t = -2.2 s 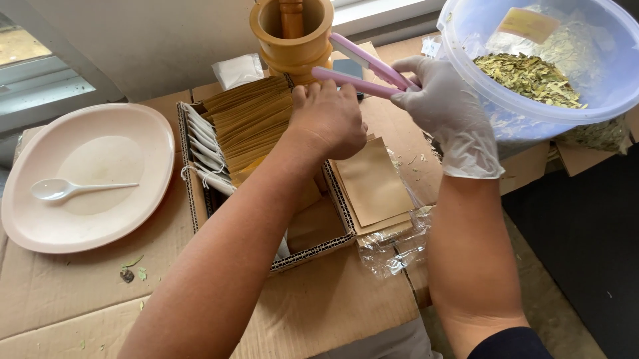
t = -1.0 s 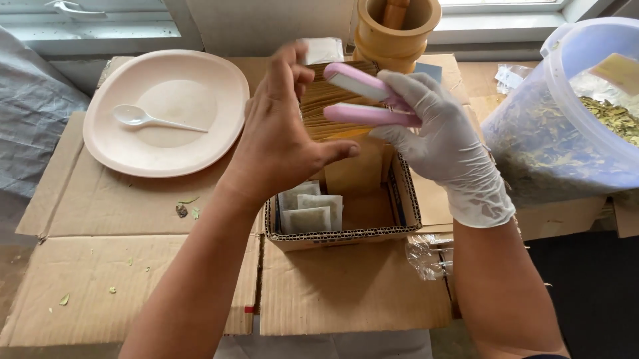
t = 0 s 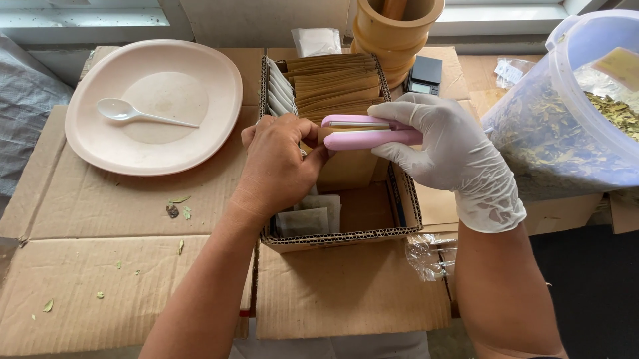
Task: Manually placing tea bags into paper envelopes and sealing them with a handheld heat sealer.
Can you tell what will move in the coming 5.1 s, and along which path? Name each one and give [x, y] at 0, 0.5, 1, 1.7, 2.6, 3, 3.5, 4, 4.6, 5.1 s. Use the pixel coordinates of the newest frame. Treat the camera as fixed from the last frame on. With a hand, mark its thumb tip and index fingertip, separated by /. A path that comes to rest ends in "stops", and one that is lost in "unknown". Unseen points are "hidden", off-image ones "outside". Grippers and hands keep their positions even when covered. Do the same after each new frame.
pink handheld heat sealer: [373, 132] [369, 129] [370, 132] [372, 134] [367, 144] [372, 145] [370, 136] [370, 140] [369, 139] [364, 130]
left hand: [334, 146]/[329, 142] [331, 144]/[325, 145] [337, 152]/[329, 150] [337, 158]/[326, 152] [336, 155]/[350, 126] [337, 152]/[348, 127] [339, 162]/[311, 85] [340, 160]/[301, 81] [353, 158]/[351, 112] [343, 128]/[339, 117]
right hand: [380, 149]/[371, 112] [370, 142]/[369, 111] [373, 148]/[368, 110] [374, 146]/[373, 117] [369, 147]/[384, 163] [372, 151]/[365, 141] [371, 140]/[375, 148] [371, 147]/[370, 136] [368, 142]/[400, 159] [368, 139]/[364, 104]

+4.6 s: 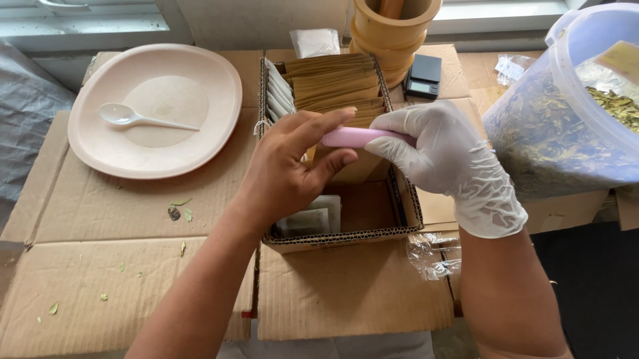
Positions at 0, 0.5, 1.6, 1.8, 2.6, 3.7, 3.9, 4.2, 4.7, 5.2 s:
pink handheld heat sealer: [367, 138] [363, 129] [369, 118] [371, 119] [369, 126] [368, 124] [368, 124] [368, 123] [364, 125] [363, 127]
left hand: [351, 157]/[349, 111] [342, 127]/[338, 116] [347, 146]/[316, 75] [348, 151]/[326, 78] [346, 144]/[340, 106] [348, 146]/[330, 98] [343, 139]/[347, 108] [342, 142]/[348, 110] [341, 141]/[342, 114] [342, 145]/[343, 118]
right hand: [366, 140]/[399, 158] [367, 137]/[363, 103] [404, 140]/[407, 127] [404, 141]/[409, 129] [404, 143]/[407, 137] [408, 141]/[400, 133] [405, 139]/[403, 135] [408, 138]/[402, 133] [399, 138]/[395, 131] [403, 136]/[402, 135]

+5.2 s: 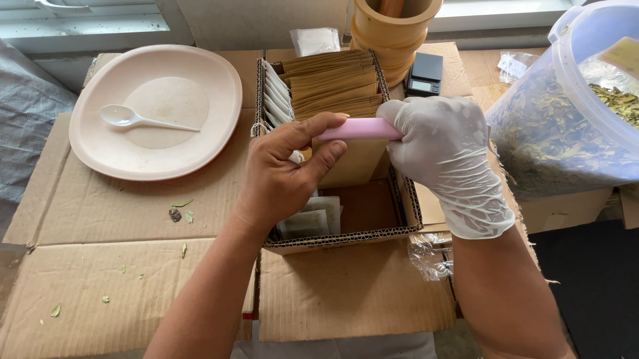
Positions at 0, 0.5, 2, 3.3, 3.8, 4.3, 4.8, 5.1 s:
left hand: [340, 147]/[341, 119] [335, 143]/[339, 129] [340, 140]/[339, 126] [346, 144]/[344, 130] [355, 155]/[346, 119] [346, 150]/[315, 89] [346, 153]/[316, 93] [349, 155]/[317, 96]
right hand: [402, 137]/[401, 136] [396, 135]/[398, 134] [399, 131]/[396, 124] [377, 122]/[395, 142] [380, 123]/[392, 131] [373, 125]/[389, 128] [377, 124]/[391, 129] [377, 126]/[395, 141]

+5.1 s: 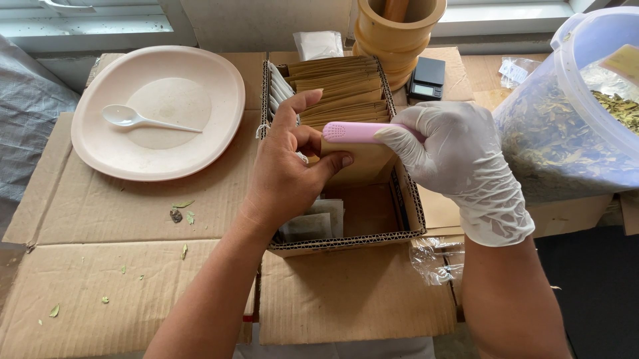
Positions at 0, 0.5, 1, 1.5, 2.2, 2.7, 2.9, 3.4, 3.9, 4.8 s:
pink handheld heat sealer: [372, 133] [371, 135] [374, 126] [372, 134] [369, 140] [363, 141] [363, 139] [364, 141] [365, 143] [368, 144]
left hand: [352, 159]/[321, 100] [355, 163]/[319, 101] [351, 159]/[315, 105] [352, 159]/[317, 105] [352, 152]/[344, 117] [347, 149]/[341, 127] [348, 147]/[343, 129] [354, 151]/[349, 117] [350, 159]/[356, 125] [354, 157]/[360, 126]
right hand: [380, 130]/[398, 145] [377, 135]/[388, 131] [389, 124]/[389, 130] [379, 131]/[385, 128] [370, 135]/[395, 151] [365, 138]/[387, 146] [376, 126]/[403, 154] [372, 125]/[403, 152] [370, 126]/[415, 157] [375, 128]/[421, 155]

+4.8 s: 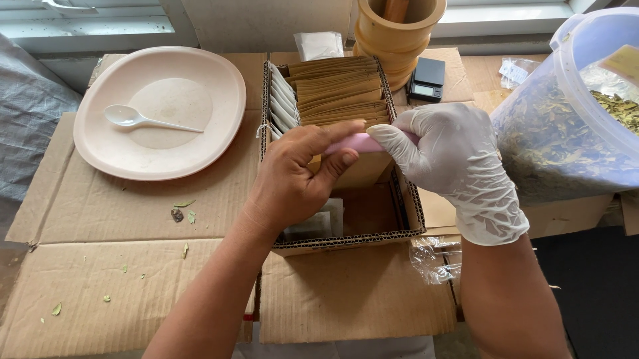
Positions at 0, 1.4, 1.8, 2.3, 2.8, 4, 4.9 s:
pink handheld heat sealer: [367, 143] [379, 112] [384, 107] [426, 103] [482, 103] [465, 104] [457, 123]
left hand: [353, 155]/[359, 124] [347, 161]/[327, 108] [352, 133]/[334, 94] [404, 105]/[389, 70] [450, 126]/[434, 87] [437, 120]/[420, 95] [426, 110]/[414, 119]
right hand: [374, 126]/[420, 153] [395, 102]/[416, 134] [398, 99]/[411, 128] [425, 100]/[428, 106] [463, 115]/[465, 92] [455, 124]/[442, 94] [446, 124]/[431, 103]

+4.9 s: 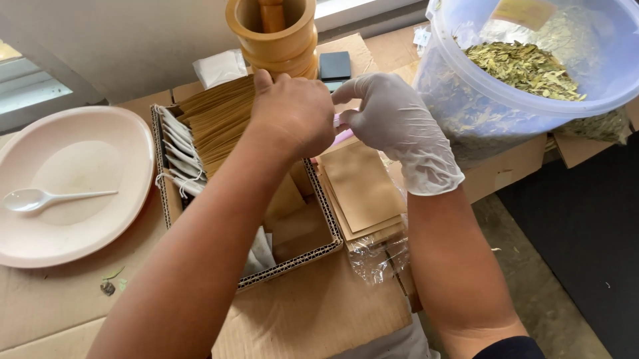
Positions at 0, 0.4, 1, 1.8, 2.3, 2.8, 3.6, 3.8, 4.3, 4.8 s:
pink handheld heat sealer: [340, 127] [287, 160] stops
brown paper envelope: [285, 197] [285, 197] [285, 197] [241, 193] [242, 202] [243, 206] [206, 229] [174, 242] stops
left hand: [322, 115]/[317, 125] [257, 141]/[258, 118] [233, 172]/[228, 151] [208, 199]/[196, 182] [223, 201]/[218, 192] [230, 200]/[228, 201] [206, 207]/[202, 203] [200, 230]/[210, 234] [185, 245]/[220, 235] [181, 241]/[211, 234]
right hand: [349, 122]/[329, 105] [282, 138]/[276, 116] [252, 175]/[241, 122] [249, 174]/[233, 171] [261, 185]/[239, 185] [268, 178]/[260, 181] [257, 191]/[244, 182] [247, 195]/[239, 197] [242, 227]/[233, 228] [247, 231]/[236, 232]

